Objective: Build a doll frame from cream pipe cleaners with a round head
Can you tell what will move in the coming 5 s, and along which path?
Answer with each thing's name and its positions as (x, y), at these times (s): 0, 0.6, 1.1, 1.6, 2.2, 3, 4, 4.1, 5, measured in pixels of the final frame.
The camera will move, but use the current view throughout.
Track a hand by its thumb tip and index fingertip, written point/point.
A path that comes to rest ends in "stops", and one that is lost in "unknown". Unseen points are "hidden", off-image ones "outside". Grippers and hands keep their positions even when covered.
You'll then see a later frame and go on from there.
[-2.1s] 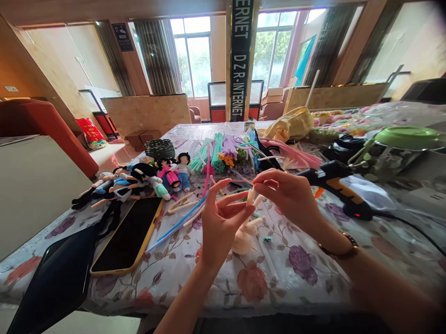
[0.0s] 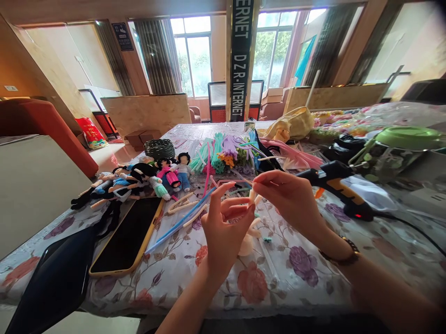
left hand: (257, 208)/(234, 186) (249, 199)/(224, 179) (254, 202)/(227, 179) (254, 204)/(228, 179) (257, 207)/(231, 180) (254, 202)/(229, 181) (253, 203)/(231, 184) stops
right hand: (255, 185)/(255, 185) (251, 190)/(247, 193) (251, 195)/(251, 200) (250, 193)/(251, 200) (252, 192)/(255, 205) (250, 192)/(251, 202) (252, 198)/(250, 203) (249, 201)/(249, 203) (247, 197)/(249, 201)

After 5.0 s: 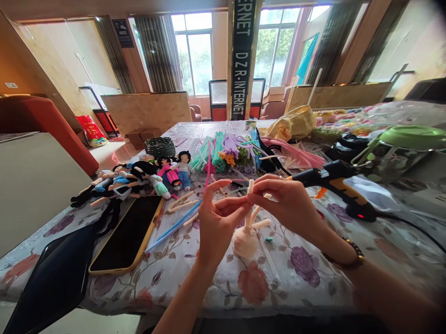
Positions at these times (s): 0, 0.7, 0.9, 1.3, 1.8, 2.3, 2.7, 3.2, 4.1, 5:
cream pipe cleaner doll frame: (247, 229) (248, 226) (252, 228) (249, 230) (246, 228) (249, 228) (246, 227) (247, 230) (241, 237) (243, 247)
left hand: (253, 201)/(232, 184) (256, 203)/(236, 184) (260, 206)/(240, 186) (257, 204)/(237, 184) (254, 201)/(235, 182) (259, 202)/(237, 184) (257, 201)/(234, 184) (262, 209)/(238, 184) (258, 199)/(236, 183) (267, 213)/(253, 181)
right hand: (248, 196)/(251, 200) (250, 196)/(252, 204) (252, 195)/(257, 207) (254, 192)/(254, 202) (252, 190)/(251, 203) (249, 197)/(247, 202) (253, 186)/(251, 195) (252, 188)/(251, 198) (255, 186)/(251, 194) (259, 179)/(252, 190)

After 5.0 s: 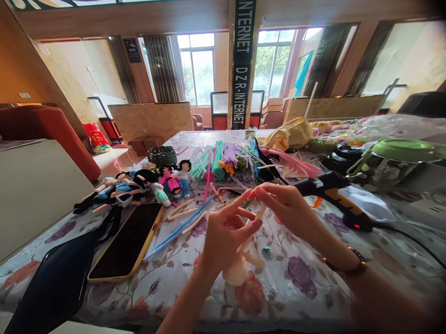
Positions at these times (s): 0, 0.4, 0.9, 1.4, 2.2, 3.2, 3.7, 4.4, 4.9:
cream pipe cleaner doll frame: (240, 256) (242, 261) (243, 260) (242, 261) (217, 212) (228, 204) (233, 207) (233, 197) (233, 197)
left hand: (262, 222)/(250, 191) (264, 225)/(256, 193) (260, 224)/(257, 193) (261, 224)/(257, 196) (218, 174)/(217, 178) (243, 170)/(240, 176) (257, 190)/(257, 189) (258, 191)/(256, 195) (254, 190)/(256, 198)
right hand: (255, 189)/(249, 200) (254, 193)/(255, 204) (259, 193)/(260, 204) (262, 186)/(260, 190) (268, 187)/(269, 198) (260, 187)/(253, 186) (257, 188)/(256, 188) (262, 188)/(261, 191) (261, 189)/(261, 193)

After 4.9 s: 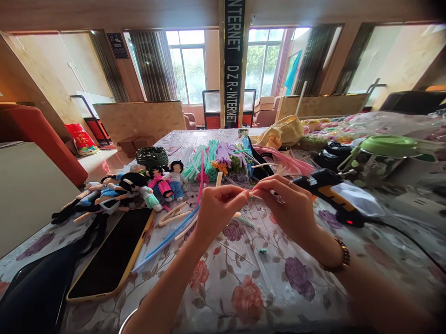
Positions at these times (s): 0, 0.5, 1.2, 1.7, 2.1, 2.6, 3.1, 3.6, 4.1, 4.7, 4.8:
cream pipe cleaner doll frame: (226, 200) (222, 216) (219, 211) (217, 228) (214, 242) (216, 242) (217, 242) (219, 245) (220, 246) stops
red-handled scissors: (282, 219) (282, 219) (279, 208) (265, 180) (258, 195) (259, 196) (257, 195) stops
left hand: (249, 192)/(251, 200) (244, 186)/(246, 191) (231, 179)/(228, 178) (248, 193)/(248, 197) (257, 213)/(250, 220) (254, 211)/(253, 221) (258, 214)/(247, 222) (254, 210)/(251, 220) (253, 213)/(251, 219) stops
right hand: (256, 190)/(256, 194) (278, 203)/(295, 215) (281, 211)/(290, 217) (255, 189)/(260, 191) (248, 208)/(253, 205) (249, 209)/(254, 203) (247, 206)/(253, 202) (247, 203)/(252, 202) (245, 204)/(249, 203) stops

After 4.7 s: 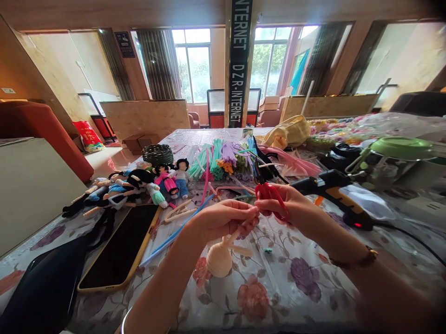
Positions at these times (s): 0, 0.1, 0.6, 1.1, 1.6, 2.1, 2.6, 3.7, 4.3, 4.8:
cream pipe cleaner doll frame: (226, 246) (226, 247) (226, 249) (225, 249) (226, 248) (231, 229) (220, 195) (207, 195) stops
red-handled scissors: (266, 193) (266, 193) (266, 193) (266, 194) (267, 193) (275, 182) (279, 190) (264, 199) (265, 206) (265, 207)
left hand: (260, 212)/(259, 218) (262, 213)/(259, 219) (263, 213)/(261, 220) (262, 214)/(260, 219) (263, 212)/(259, 220) (261, 206)/(256, 216) (232, 184)/(238, 192) (231, 182)/(232, 185) (233, 184)/(234, 187) (237, 186)/(237, 188)
right hand: (255, 203)/(256, 202) (254, 205)/(256, 203) (254, 205)/(256, 202) (253, 207)/(257, 204) (255, 205)/(258, 201) (262, 189)/(271, 194) (263, 189)/(278, 201) (255, 205)/(266, 208) (251, 212)/(273, 216) (250, 212)/(269, 218)

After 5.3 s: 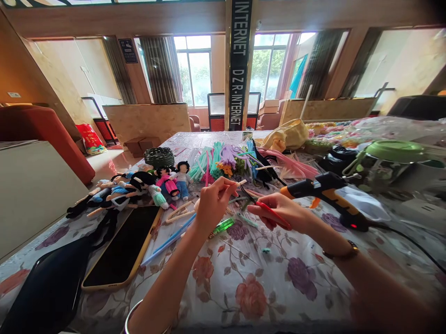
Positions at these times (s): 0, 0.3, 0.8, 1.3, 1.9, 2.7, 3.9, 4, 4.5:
cream pipe cleaner doll frame: (212, 199) (210, 199) (206, 196) (206, 196) (206, 195) (202, 193) (203, 195) stops
red-handled scissors: (263, 206) (263, 205) (262, 207) (262, 205) (262, 206) (261, 208) (256, 216) stops
left hand: (236, 185)/(236, 190) (238, 187)/(239, 191) (238, 189)/(239, 192) (238, 188)/(239, 190) (238, 188)/(239, 190) (237, 189)/(239, 191) (234, 195)/(237, 199) stops
right hand: (248, 212)/(266, 221) (247, 210)/(267, 221) (246, 212)/(265, 221) (246, 210)/(267, 220) (245, 209)/(267, 221) (245, 214)/(266, 220) (252, 226)/(266, 233) (256, 227)/(266, 232) (262, 226)/(263, 232)

